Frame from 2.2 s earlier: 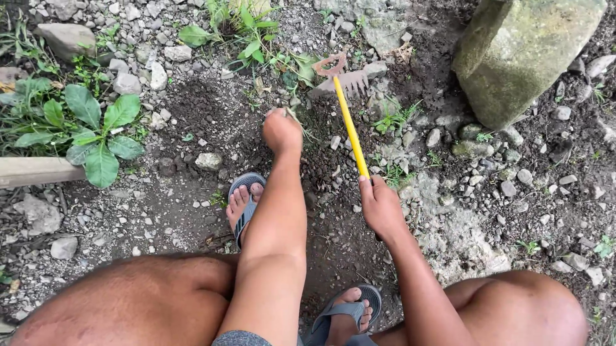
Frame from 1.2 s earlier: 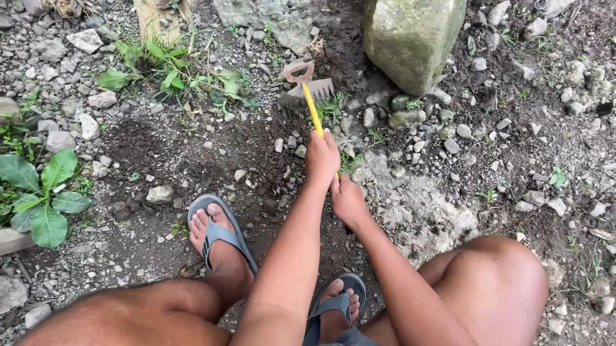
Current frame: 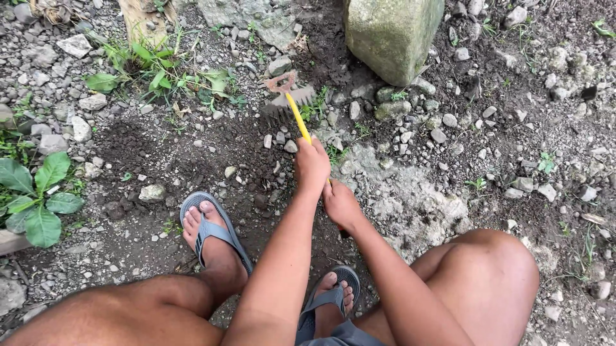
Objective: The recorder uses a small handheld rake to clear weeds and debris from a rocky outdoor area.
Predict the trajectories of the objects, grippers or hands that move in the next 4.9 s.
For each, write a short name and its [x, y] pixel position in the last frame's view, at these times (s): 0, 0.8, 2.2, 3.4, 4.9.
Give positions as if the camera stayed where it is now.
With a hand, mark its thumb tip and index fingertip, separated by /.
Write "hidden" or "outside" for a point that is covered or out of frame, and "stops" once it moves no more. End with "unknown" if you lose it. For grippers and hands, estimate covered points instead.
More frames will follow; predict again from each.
yellow-handled hand rake: [307, 138] [301, 137] [324, 175] [374, 163] [368, 161]
left hand: [315, 137]/[311, 144] [307, 131]/[307, 139] [332, 170]/[330, 179] [336, 173]/[330, 142] [318, 163]/[321, 153]
right hand: [324, 181]/[326, 191] [318, 173]/[325, 186] [346, 216]/[361, 224] [375, 193]/[382, 203] [370, 199]/[380, 209]

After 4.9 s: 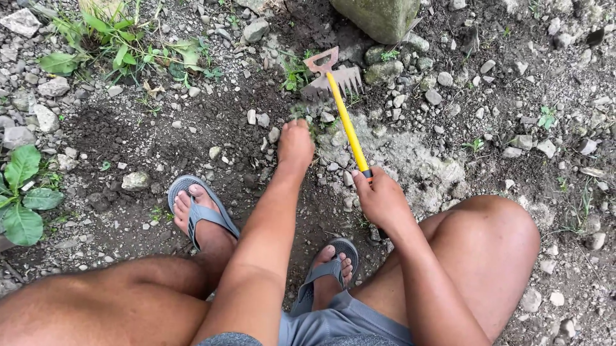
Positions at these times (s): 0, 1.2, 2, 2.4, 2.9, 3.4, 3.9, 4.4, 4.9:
yellow-handled hand rake: [350, 133] [298, 120] [368, 129] [364, 131] [361, 131] [361, 130] [292, 109] [268, 124] [257, 90]
small green weed sprig: [310, 130] [126, 119] stops
leafy green weed tuft: [296, 74] [296, 74] [296, 74] [314, 70] [311, 71] [323, 69] [164, 81] stops
left hand: [301, 138]/[303, 128] [293, 100]/[302, 112] [307, 93]/[286, 74] [316, 85]/[307, 73] [308, 73]/[304, 64] [318, 76]/[317, 71] [185, 79]/[174, 82] [248, 89]/[269, 97] [227, 104]/[232, 101]
right hand: [354, 173]/[366, 183] [313, 164]/[325, 170] [357, 171]/[354, 186] [351, 169]/[348, 183] [349, 168]/[346, 182] [348, 168]/[345, 183] [296, 153]/[304, 164] [278, 159]/[288, 173] [258, 120]/[269, 135]

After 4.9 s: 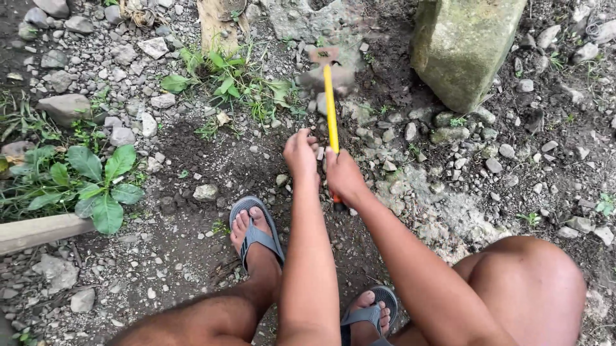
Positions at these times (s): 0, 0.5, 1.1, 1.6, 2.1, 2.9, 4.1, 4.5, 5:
yellow-handled hand rake: [332, 123] [329, 84] [314, 86] [322, 116] [303, 107] [305, 118] [337, 131] [346, 163] [354, 159]
clump of weeds with soil: hidden hidden hidden hidden hidden hidden hidden [311, 137] [319, 111]
left hand: [303, 130]/[306, 128] [283, 139]/[289, 136] [279, 135]/[295, 132] [272, 137]/[291, 130] [270, 134]/[284, 132] [270, 141]/[281, 141] [282, 137]/[292, 138] [280, 133]/[288, 136] [319, 106]/[317, 109]
right hand: [328, 148]/[332, 164] [328, 111]/[333, 124] [320, 107]/[327, 121] [325, 142]/[328, 165] [314, 145]/[322, 154] [316, 144]/[327, 154] [346, 164]/[357, 174] [352, 190]/[357, 211] [361, 202]/[367, 216]

